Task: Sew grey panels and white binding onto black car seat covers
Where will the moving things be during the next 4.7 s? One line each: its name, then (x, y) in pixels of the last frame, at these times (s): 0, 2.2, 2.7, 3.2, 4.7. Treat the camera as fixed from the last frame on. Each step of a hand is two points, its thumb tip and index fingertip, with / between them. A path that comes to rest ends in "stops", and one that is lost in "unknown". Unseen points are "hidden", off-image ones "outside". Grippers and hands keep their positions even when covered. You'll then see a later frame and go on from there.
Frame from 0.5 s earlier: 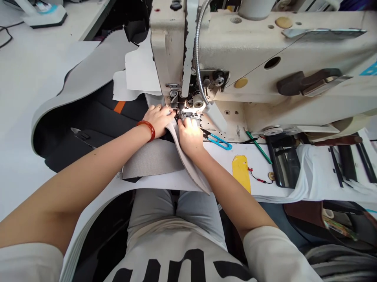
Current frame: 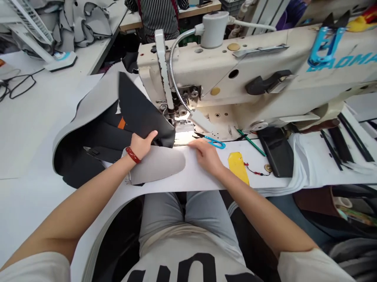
black car seat cover with grey panels and orange stripe: (113, 129) (110, 137) (116, 142) (115, 134) (116, 124)
left hand: (157, 133)/(157, 129) (166, 145)/(168, 147) (155, 152)/(173, 148) (158, 140)/(171, 136) (169, 134)/(172, 136)
right hand: (194, 148)/(183, 146) (161, 162)/(159, 163) (166, 172)/(158, 167) (162, 164)/(157, 153) (163, 151)/(160, 148)

